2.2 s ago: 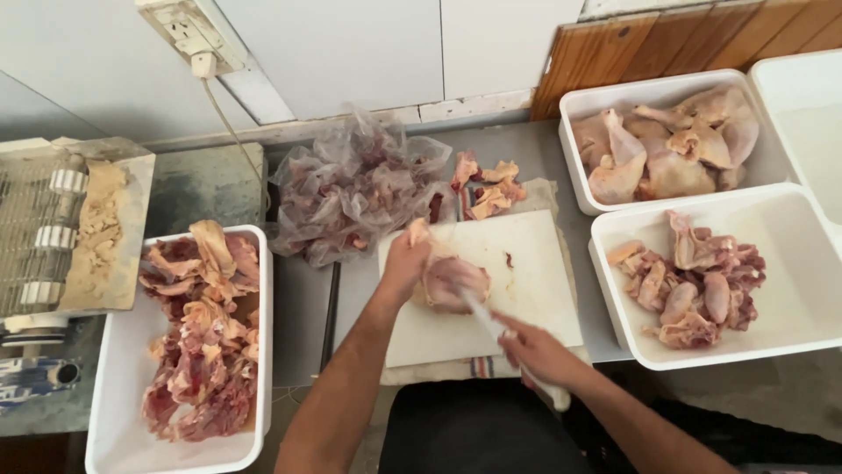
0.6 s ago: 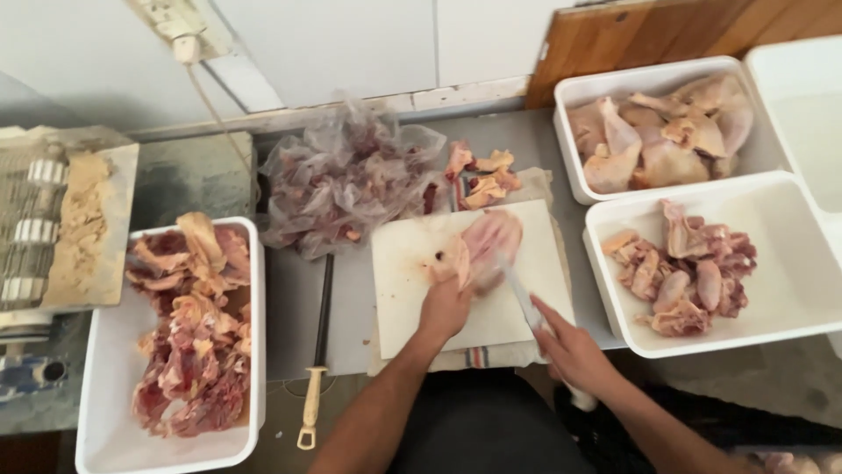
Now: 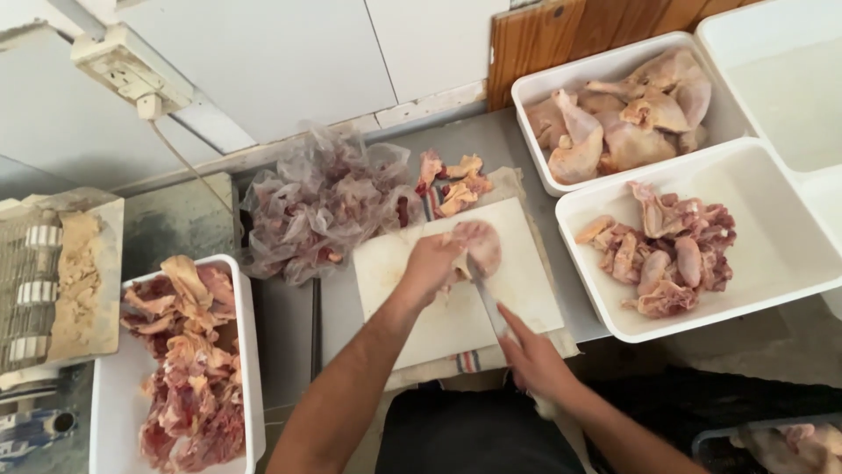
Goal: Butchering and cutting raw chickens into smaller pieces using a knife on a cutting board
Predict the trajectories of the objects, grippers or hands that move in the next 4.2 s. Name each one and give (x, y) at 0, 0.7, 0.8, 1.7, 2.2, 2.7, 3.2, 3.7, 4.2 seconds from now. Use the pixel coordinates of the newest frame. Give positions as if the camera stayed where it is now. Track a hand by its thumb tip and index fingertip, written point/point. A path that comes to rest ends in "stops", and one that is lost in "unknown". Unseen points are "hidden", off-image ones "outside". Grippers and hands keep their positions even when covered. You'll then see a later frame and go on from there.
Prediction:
white-handled knife: (500, 328) (501, 373) (509, 342) (510, 349) (506, 365) (509, 272) (460, 253) (479, 293) (474, 291)
raw chicken breast piece: (476, 249) (459, 253) (456, 253) (450, 261) (445, 274) (445, 274) (440, 288) (439, 291) (435, 306)
pale flap of chicken skin: (455, 245) (436, 249) (436, 249) (411, 248) (366, 248) (131, 355) hidden hidden hidden
left hand: (464, 246)/(465, 250) (450, 222)/(450, 228) (451, 223)/(452, 229) (430, 218)/(400, 233) (355, 236)/(365, 239) (147, 341)/(142, 358) (417, 304)/(405, 302) (421, 312)/(418, 269) (421, 307)/(433, 294)
right hand: (505, 338)/(499, 308) (508, 375)/(496, 341) (513, 351)/(505, 319) (511, 340)/(500, 309) (511, 357)/(493, 333) (509, 281)/(506, 273) (455, 272)/(467, 260) (466, 315)/(466, 300) (491, 313)/(476, 284)

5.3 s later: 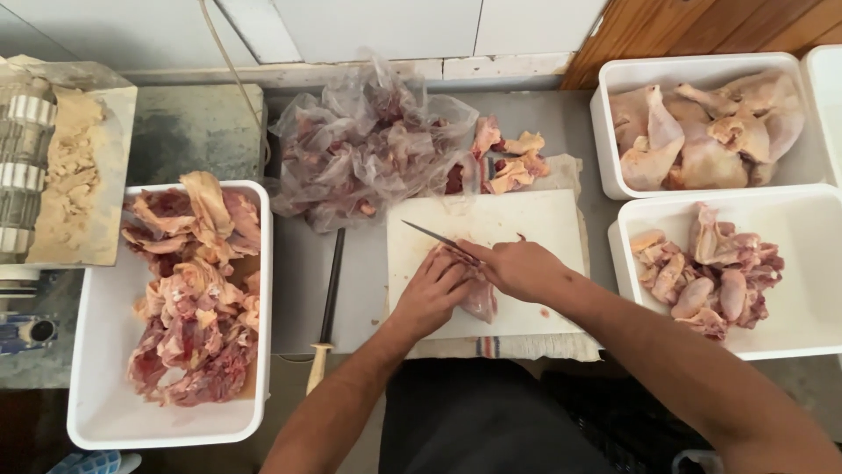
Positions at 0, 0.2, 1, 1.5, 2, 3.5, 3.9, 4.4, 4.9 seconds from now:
white-handled knife: (460, 249) (514, 286) (520, 307) (527, 298) (532, 313) (523, 264) (567, 299) (521, 284) (573, 319)
raw chicken breast piece: (471, 286) (469, 278) (479, 277) (483, 276) (485, 275) (478, 289) (499, 292) stops
left hand: (466, 284)/(473, 280) (466, 284)/(476, 279) (475, 282)/(483, 275) (479, 284)/(484, 280) (485, 281)/(488, 276) (463, 298)/(452, 277) (479, 316)/(509, 273) (482, 304)/(503, 286) (488, 308)/(499, 295)
right hand: (487, 272)/(463, 244) (540, 312)/(514, 281) (539, 332)/(523, 298) (559, 332)/(535, 294) (567, 352)/(543, 315) (495, 286)/(508, 264) (568, 327)/(578, 308) (524, 304)/(538, 298) (579, 345)/(599, 338)

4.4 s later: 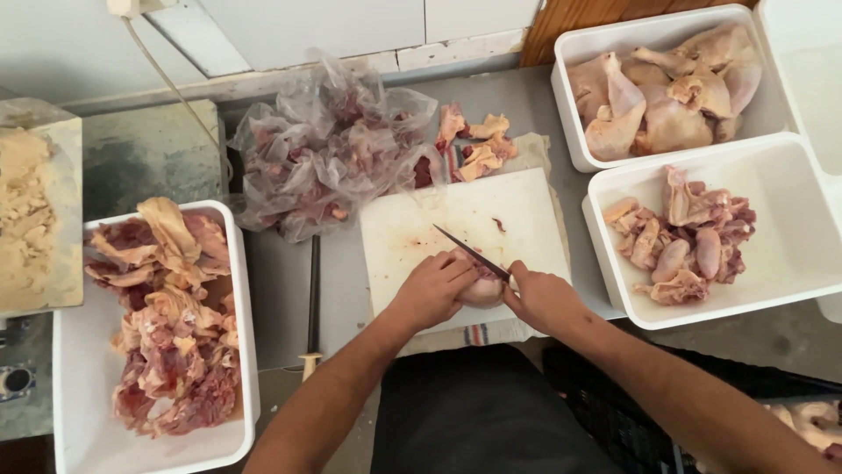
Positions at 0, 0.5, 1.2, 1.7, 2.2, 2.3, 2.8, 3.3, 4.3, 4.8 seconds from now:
white-handled knife: (497, 270) (552, 298) (549, 274) (553, 301) (482, 263) (489, 265) (534, 281) (568, 258) (515, 324) (520, 335)
raw chicken breast piece: (476, 280) (479, 281) (476, 280) (475, 277) (470, 274) (474, 273) (475, 276) (444, 259) (467, 273) (472, 277)
left hand: (461, 296)/(480, 275) (468, 298)/(477, 284) (475, 286)/(479, 282) (474, 286)/(480, 281) (476, 286)/(483, 279) (476, 286)/(483, 279) (472, 288)/(478, 284) (469, 284)/(446, 265) (468, 291)/(465, 266) (471, 299)/(467, 267)
right hand: (503, 290)/(517, 282) (560, 323)/(579, 314) (557, 297)/(576, 286) (575, 315)/(588, 304) (494, 275)/(514, 270) (501, 278)/(521, 274) (548, 289)/(562, 281) (582, 282)/(596, 275) (552, 364)/(523, 327) (555, 377)/(524, 338)

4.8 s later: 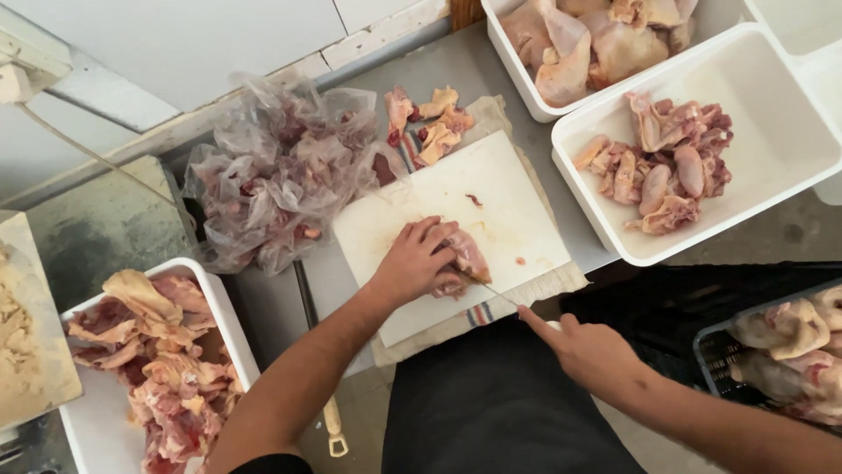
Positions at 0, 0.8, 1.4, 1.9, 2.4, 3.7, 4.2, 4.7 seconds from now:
white-handled knife: (518, 307) (518, 304) (516, 305) (568, 291) (572, 281) (501, 310) (469, 279) (486, 272)
raw chicken breast piece: (458, 261) (457, 261) (458, 256) (449, 258) (459, 256) (446, 244) (442, 249) (465, 259)
left hand: (463, 283)/(450, 252) (458, 283)/(451, 248) (458, 280)/(451, 245) (442, 265)/(401, 242) (454, 257)/(424, 255) (445, 256)/(429, 238) (451, 264)/(435, 248) (461, 265)/(457, 253)
right hand: (563, 339)/(523, 309) (564, 336)/(530, 307) (559, 330)/(528, 301) (591, 331)/(574, 285) (587, 308)/(584, 282) (510, 327)/(502, 337) (473, 291)/(472, 316) (487, 286)/(498, 307)

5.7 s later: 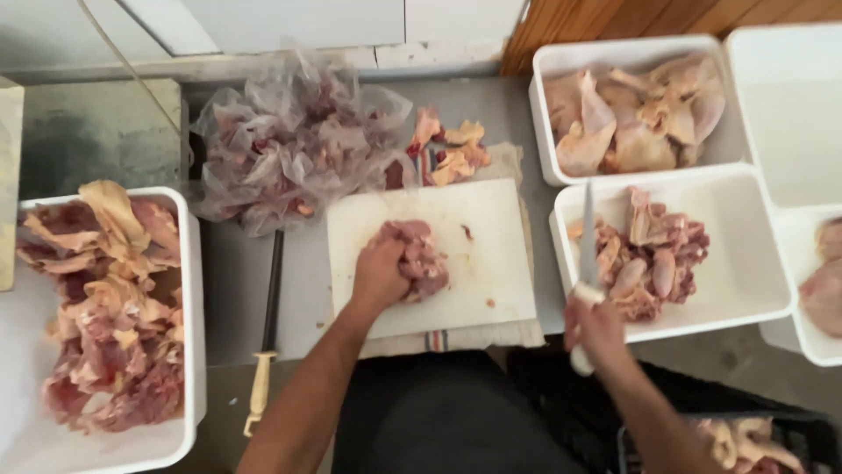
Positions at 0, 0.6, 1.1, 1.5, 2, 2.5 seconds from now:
white-handled knife: (587, 274) (463, 304) (430, 304) (418, 274) (435, 274) (452, 280)
raw chicken breast piece: (416, 259) (417, 263) (419, 259) (419, 256) (424, 255) (434, 255)
left hand: (414, 269)/(414, 260) (414, 281)/(408, 251) (415, 277)/(405, 249) (414, 277)/(401, 252) (418, 266)/(410, 256) (431, 272)/(414, 249)
right hand: (569, 308)/(564, 327) (457, 323)/(466, 306) (414, 314)/(433, 293) (413, 296)/(424, 284) (423, 287)/(440, 288) (447, 293)/(458, 291)

